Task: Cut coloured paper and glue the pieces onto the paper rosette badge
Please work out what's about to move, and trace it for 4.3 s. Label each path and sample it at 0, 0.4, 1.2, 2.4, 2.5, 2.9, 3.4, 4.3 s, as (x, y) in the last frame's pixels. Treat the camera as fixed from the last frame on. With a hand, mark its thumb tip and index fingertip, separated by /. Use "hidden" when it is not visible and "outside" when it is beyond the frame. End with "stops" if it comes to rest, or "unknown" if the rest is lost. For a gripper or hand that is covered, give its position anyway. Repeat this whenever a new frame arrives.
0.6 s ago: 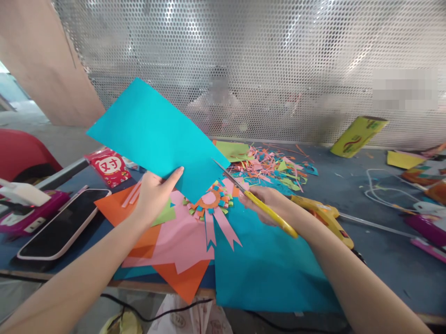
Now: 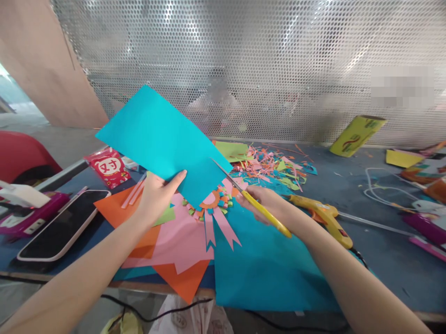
small turquoise paper sheet: (165, 143) (169, 145) (177, 149) (187, 157) (176, 143) (163, 133) (192, 153) (197, 158)
left hand: (187, 172)/(182, 181) (191, 175)/(182, 187) (195, 178)/(186, 187) (200, 180)/(197, 176) (188, 170)/(185, 169) (164, 154)/(160, 145) (172, 157)/(171, 158) (175, 160)/(177, 156)
right hand: (230, 196)/(250, 202) (229, 196)/(246, 203) (226, 197)/(242, 203) (224, 197)/(238, 203) (226, 200)/(242, 204) (235, 194)/(250, 197) (233, 204)/(245, 205) (230, 207)/(251, 209)

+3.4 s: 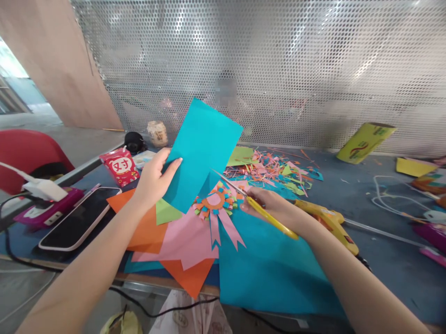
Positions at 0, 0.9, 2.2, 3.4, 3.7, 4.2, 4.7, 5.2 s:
scissors with yellow and red handles: (252, 201) (251, 203) (307, 162) (255, 192) (252, 193) (249, 197) (243, 205) (243, 205)
small turquoise paper sheet: (201, 155) (205, 160) (262, 168) (239, 226) stops
turquoise paper strip: hidden hidden (219, 195) (214, 190) (219, 184) (205, 169) (198, 168) (198, 168)
left hand: (182, 159)/(181, 159) (185, 161)/(187, 158) (224, 202)/(226, 191) (219, 193)/(217, 187) (224, 193)/(212, 179) (212, 180)/(207, 187) (210, 178)/(204, 183) (211, 178)/(205, 183)
right hand: (238, 206)/(250, 207) (236, 208)/(256, 212) (269, 173)/(282, 173) (233, 205)/(246, 194) (231, 204)/(241, 197) (231, 203)/(242, 199) (228, 207)/(244, 212) (227, 208)/(244, 213)

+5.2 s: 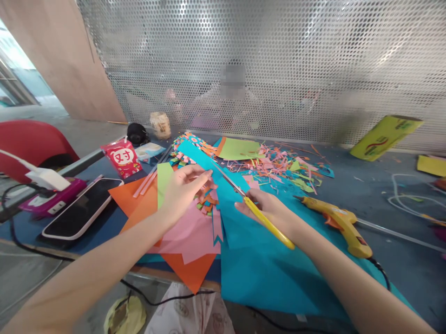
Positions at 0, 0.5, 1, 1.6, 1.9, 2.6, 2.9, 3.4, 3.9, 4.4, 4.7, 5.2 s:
scissors with yellow and red handles: (248, 200) (248, 200) (247, 201) (246, 200) (246, 200) (245, 201) (245, 200) (246, 201) (247, 200) (254, 185) (241, 201) (244, 200)
turquoise paper strip: (201, 161) (200, 161) (203, 162) (207, 166) (210, 168) (215, 175) (217, 177) (221, 181) (227, 186) (211, 171) (221, 194) hidden
left hand: (214, 171)/(208, 177) (215, 171)/(207, 177) (218, 174)/(210, 179) (219, 176)/(212, 183) (222, 182)/(215, 189) (228, 187)/(219, 195) (229, 189)/(221, 197) (238, 197)/(224, 201) (244, 204)/(226, 207) (218, 189)/(211, 192) (227, 218)/(222, 211) (205, 185)/(192, 186)
right hand: (231, 204)/(248, 209) (231, 204)/(251, 211) (231, 204)/(249, 210) (229, 203)/(248, 211) (228, 203)/(246, 210) (227, 204)/(246, 210) (228, 204)/(247, 210) (227, 204)/(246, 209) (226, 208)/(245, 209) (239, 191)/(257, 196) (225, 209)/(237, 200) (237, 207)/(242, 198)

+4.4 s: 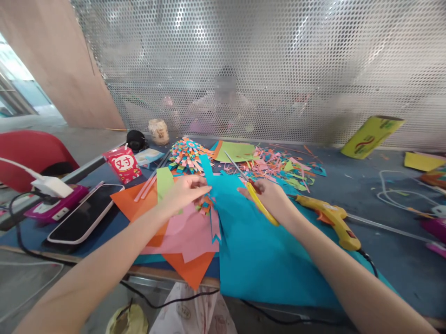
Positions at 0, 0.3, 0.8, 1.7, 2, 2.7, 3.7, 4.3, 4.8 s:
scissors with yellow and red handles: (249, 186) (237, 201) (241, 200) (248, 197) (252, 187) (247, 198) (243, 199) stops
multicoloured paper rosette badge: (206, 204) (206, 204) (206, 204) (197, 177) (187, 151) (183, 149) (216, 169) (221, 176) (220, 174)
turquoise paper strip: (208, 173) (218, 194) hidden hidden hidden hidden hidden hidden hidden
left hand: (215, 190)/(208, 193) (224, 217)/(219, 211) (203, 187)/(191, 189) (185, 165)/(177, 158) (164, 147)/(156, 140) (160, 140)/(142, 134) (187, 157)/(178, 150) (197, 163)/(186, 155) (196, 162)/(184, 156)
right hand: (235, 192)/(252, 195) (222, 208)/(233, 200) (233, 206)/(238, 198) (243, 201)/(247, 197) (239, 197)/(244, 190) (248, 199)/(249, 193) (238, 195)/(237, 185) (232, 199)/(232, 187) (231, 197)/(237, 187)

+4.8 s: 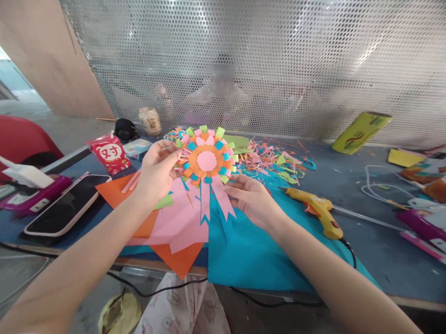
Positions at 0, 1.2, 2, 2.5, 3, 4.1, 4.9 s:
multicoloured paper rosette badge: (206, 161) (184, 149) (161, 140) (162, 140) (164, 142) (156, 137) (156, 137)
left hand: (185, 151)/(172, 145) (163, 145)/(155, 138) (142, 142)/(133, 137) (143, 143)/(135, 138) (144, 141)/(135, 137) (136, 139)/(126, 135) (137, 139)/(126, 135)
right hand: (222, 188)/(228, 178) (224, 193)/(226, 183) (201, 186)/(191, 180) (217, 219)/(209, 213) (224, 223)/(218, 209) (185, 200)/(178, 183) (159, 193)/(176, 190)

